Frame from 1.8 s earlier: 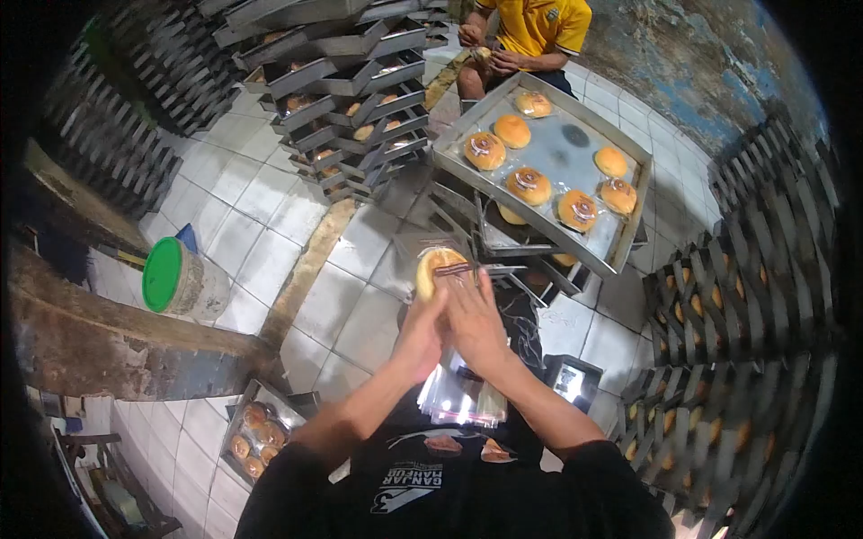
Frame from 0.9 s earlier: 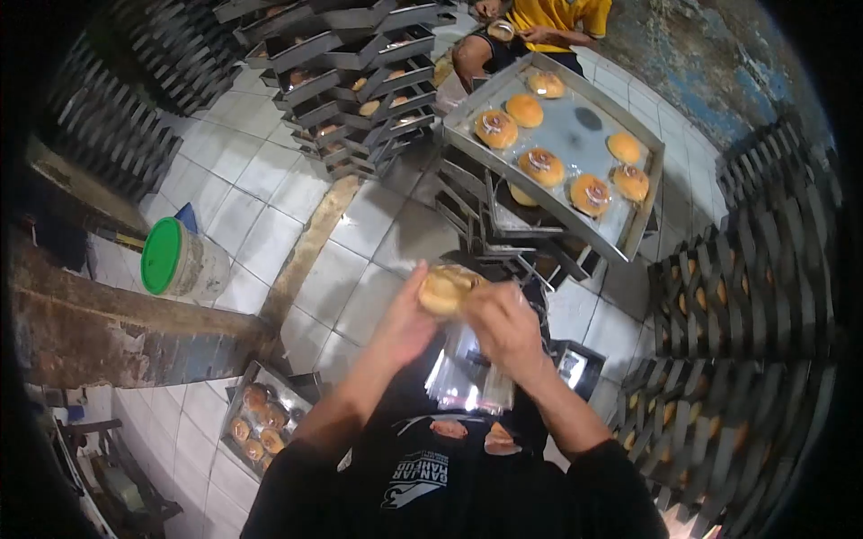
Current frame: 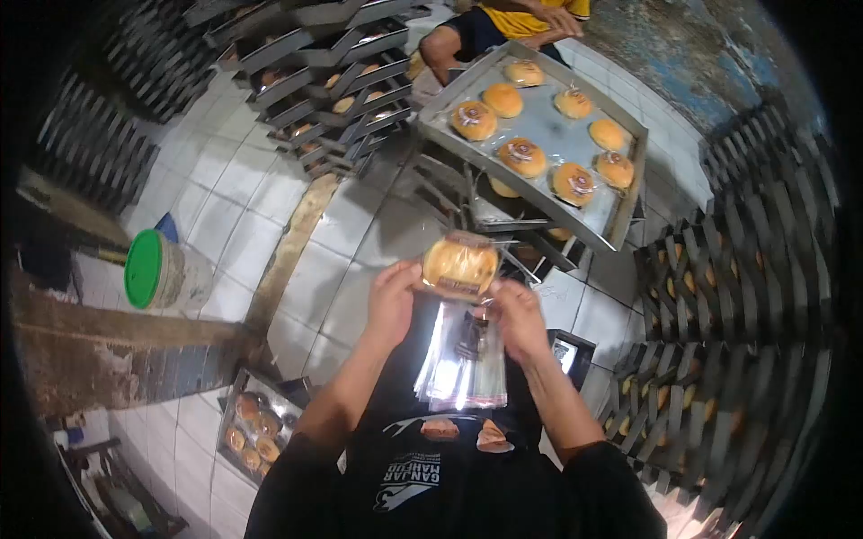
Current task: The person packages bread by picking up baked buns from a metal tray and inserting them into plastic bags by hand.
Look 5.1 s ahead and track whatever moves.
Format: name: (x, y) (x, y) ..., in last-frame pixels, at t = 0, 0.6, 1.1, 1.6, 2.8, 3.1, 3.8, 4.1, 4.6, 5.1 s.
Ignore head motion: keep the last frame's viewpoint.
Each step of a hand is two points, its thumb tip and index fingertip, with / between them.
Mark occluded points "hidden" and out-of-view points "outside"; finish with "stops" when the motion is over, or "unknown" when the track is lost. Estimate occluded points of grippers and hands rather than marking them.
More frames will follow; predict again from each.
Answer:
round baked bun: (460, 265) (551, 124) stops
round baked bun: (503, 100) (503, 100) (503, 100) (501, 100) (420, 238) (395, 236) (393, 246) (422, 296) (438, 301) (439, 297)
clear printed plastic bag: (460, 268) (551, 124) stops
clear printed plastic bag: hidden (478, 343) (415, 247) (411, 233) (424, 238) (400, 238) (394, 248) (425, 293) (438, 286) (439, 294)
left hand: (415, 272)/(422, 263) (458, 373)/(481, 356) (420, 271)/(433, 274) (394, 242)/(411, 245) (385, 233)/(425, 222) (355, 227)/(399, 213) (353, 230)/(389, 220) (383, 258)/(416, 259) (393, 243)/(410, 259) (400, 298)/(406, 302)
right hand: (497, 284)/(486, 289) (520, 366)/(515, 342) (530, 83)/(530, 100) (490, 105)/(510, 91) (438, 294)/(425, 273) (436, 426)/(445, 419) (456, 408)/(468, 396) (453, 299)/(459, 285) (465, 249)/(473, 269) (469, 313)/(463, 320)

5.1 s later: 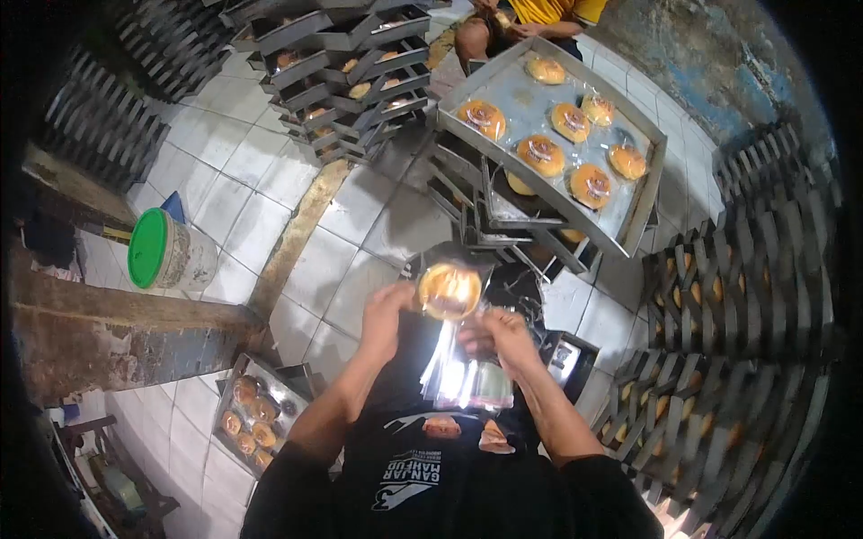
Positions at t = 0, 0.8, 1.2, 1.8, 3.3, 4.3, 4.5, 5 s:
round baked bun: (449, 290) (526, 103) (526, 103) (526, 103) hidden hidden hidden hidden
round baked bun: hidden hidden hidden hidden (441, 259) (452, 274) (457, 284) (450, 258)
clear printed plastic bag: (449, 287) (526, 103) (526, 103) (526, 103) hidden hidden hidden hidden
clear printed plastic bag: hidden (480, 341) (494, 344) (425, 235) (438, 235) (452, 276) (457, 277) (453, 258)
left hand: (410, 289)/(416, 293) (474, 361)/(485, 341) (458, 352)/(461, 337) (441, 270)/(443, 280) (439, 232)/(467, 234) (397, 247)/(443, 246) (413, 254)/(438, 250) (409, 265)/(413, 277)
right hand: (479, 308)/(472, 315) (535, 360)/(533, 350) (528, 319)/(529, 318) (571, 308)/(576, 305) (464, 302)/(465, 272) (479, 304)/(485, 289) (482, 278)/(486, 263) (492, 266)/(495, 287)

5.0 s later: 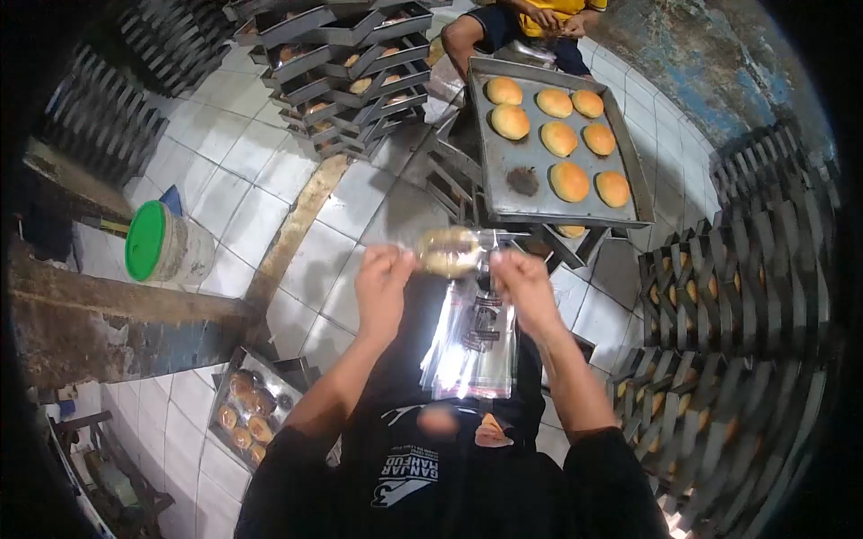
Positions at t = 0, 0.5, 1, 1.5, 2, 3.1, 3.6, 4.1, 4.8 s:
round baked bun: (449, 252) (528, 180) (514, 178) stops
round baked bun: (569, 182) (569, 182) (569, 182) (568, 181) (537, 227) (449, 226) (440, 283) (448, 257) (578, 188)
clear printed plastic bag: (452, 252) (527, 178) (514, 178) stops
clear printed plastic bag: hidden hidden (484, 329) (455, 247) (442, 208) (448, 230) (443, 279) (452, 256) (578, 188)
left hand: (410, 255)/(413, 268) (473, 303)/(471, 260) (456, 357)/(459, 350) (454, 266)/(462, 275) (434, 213)/(439, 216) (408, 211)/(456, 210) (410, 246)/(433, 244) (404, 244)/(408, 254) (458, 345)/(468, 328)
right hand: (492, 257)/(494, 278) (535, 254)/(545, 235) (546, 346)/(546, 333) (568, 168)/(581, 171) (533, 251)/(551, 212) (455, 302)/(455, 292) (474, 293)/(476, 277) (500, 246)/(497, 274) (511, 342)/(518, 312)

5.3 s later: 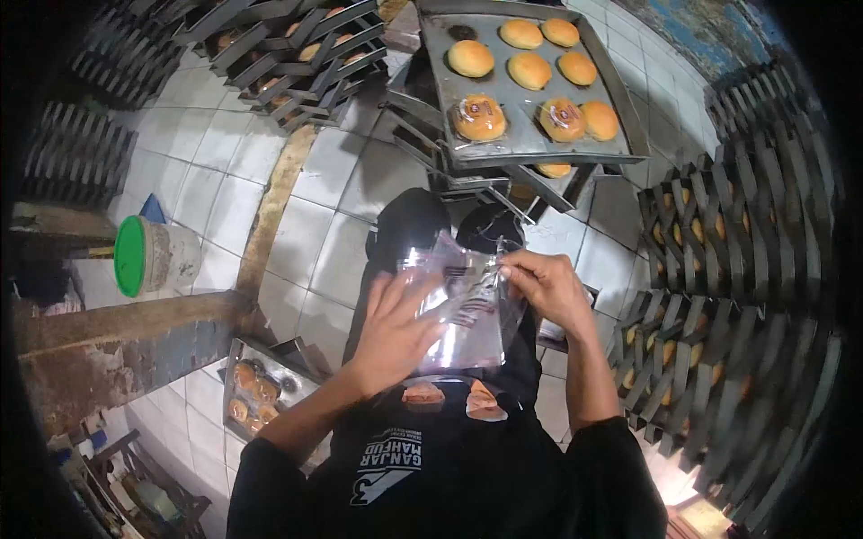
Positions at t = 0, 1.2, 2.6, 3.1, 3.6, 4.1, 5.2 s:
round baked bun: (599, 121) (595, 112) (404, 233) (395, 179) (355, 189) (416, 240) (605, 114)
clear printed plastic bag: (472, 290) (405, 179) (396, 198) (407, 182) (362, 190) (420, 229) (605, 114)
left hand: (437, 333)/(441, 311) (388, 201)/(402, 203) (374, 209)/(404, 201) (356, 186)/(394, 169) (325, 185)/(374, 169) (364, 200)/(379, 213) (434, 319)/(446, 294)
right hand: (507, 270)/(505, 261) (589, 118)/(605, 103) (406, 269)/(392, 239) (406, 238)/(393, 208) (419, 326)/(417, 303) (433, 210)/(447, 222) (490, 327)/(501, 286)

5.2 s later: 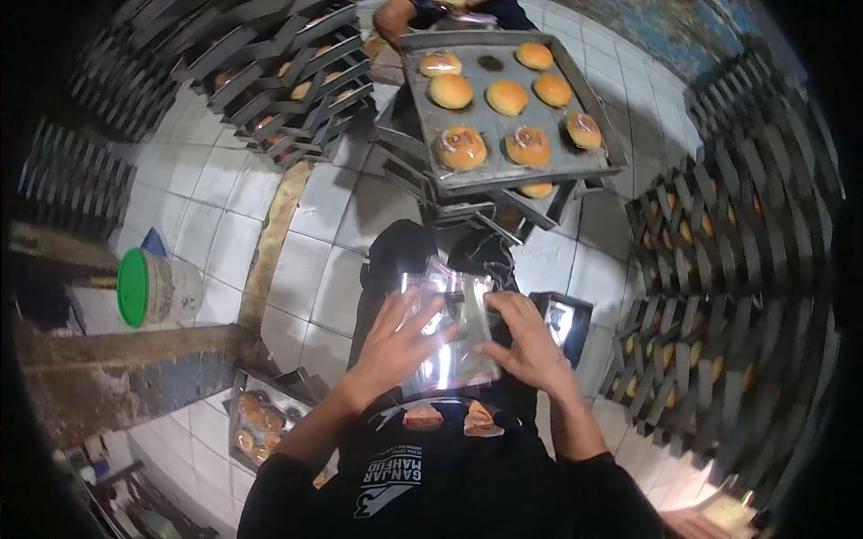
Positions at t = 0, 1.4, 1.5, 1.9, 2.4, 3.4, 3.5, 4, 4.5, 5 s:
round baked bun: (507, 97) (451, 242) (433, 243) (381, 224) (380, 215) (414, 254) (407, 254) (497, 134) (510, 90) (510, 90)
clear printed plastic bag: (452, 317) (415, 209) (418, 217) (388, 220) (389, 219) (415, 243) (414, 247) (498, 134) (510, 90) (510, 90)
clear printed plastic bag: hidden hidden hidden hidden hidden hidden hidden hidden (455, 322) (429, 239)
left hand: (430, 339)/(440, 315) (395, 209)/(420, 210) (391, 222)/(421, 220) (351, 234)/(378, 211) (317, 211)/(369, 193) (335, 239)/(351, 250) (338, 252)/(347, 262) (419, 235)/(403, 206) (426, 339)/(431, 319) (396, 273)/(405, 278)
right hand: (484, 343)/(491, 303) (459, 266)/(454, 245) (438, 279)/(429, 251) (391, 276)/(377, 240) (401, 301)/(411, 295) (429, 218)/(431, 239) (432, 232)/(438, 255) (507, 191)/(521, 170) (494, 346)/(497, 299) (543, 127)/(554, 121)

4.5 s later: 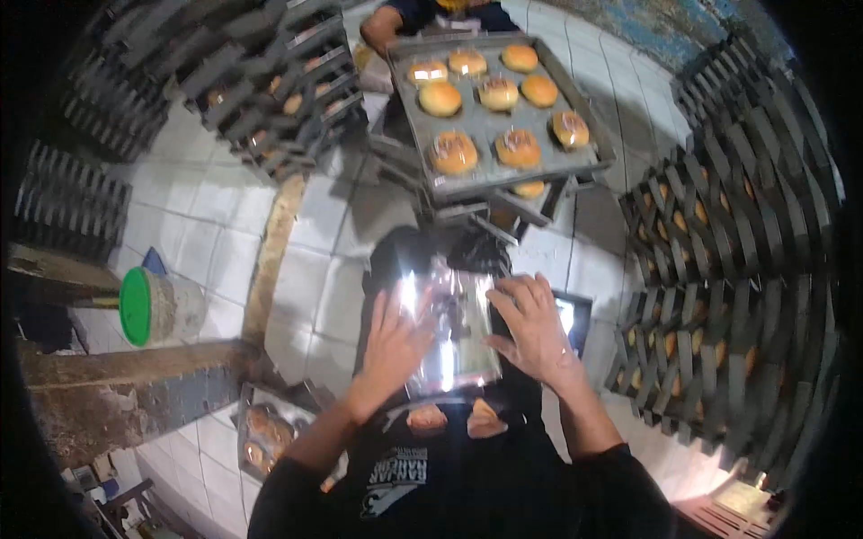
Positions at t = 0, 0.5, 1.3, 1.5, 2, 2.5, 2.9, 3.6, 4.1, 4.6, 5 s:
round baked bun: (440, 98) (440, 98) (411, 187) (426, 246) (374, 243) (375, 225) (374, 237) (383, 276) (391, 259) (445, 121) (429, 111)
clear printed plastic bag: (454, 321) (421, 240) (343, 206) (361, 200) (370, 234) (379, 232) (379, 243) (385, 275) (388, 247) (446, 121) (429, 111)
left hand: (427, 340)/(431, 320) (394, 276)/(403, 281) (344, 225)/(354, 224) (359, 211)/(384, 212) (347, 254)/(379, 234) (332, 222)/(383, 206) (324, 237)/(368, 218) (349, 251)/(380, 244) (335, 246)/(344, 256) (393, 253)/(389, 251) (416, 348)/(404, 317)
right hand: (493, 342)/(493, 296) (529, 127)/(539, 120) (406, 207)/(418, 159) (433, 267)/(426, 256) (397, 291)/(366, 264) (378, 321)/(388, 315) (388, 362)/(402, 355) (409, 281)/(410, 263) (427, 221)/(434, 248) (468, 176)/(476, 158) (485, 301)/(493, 258)

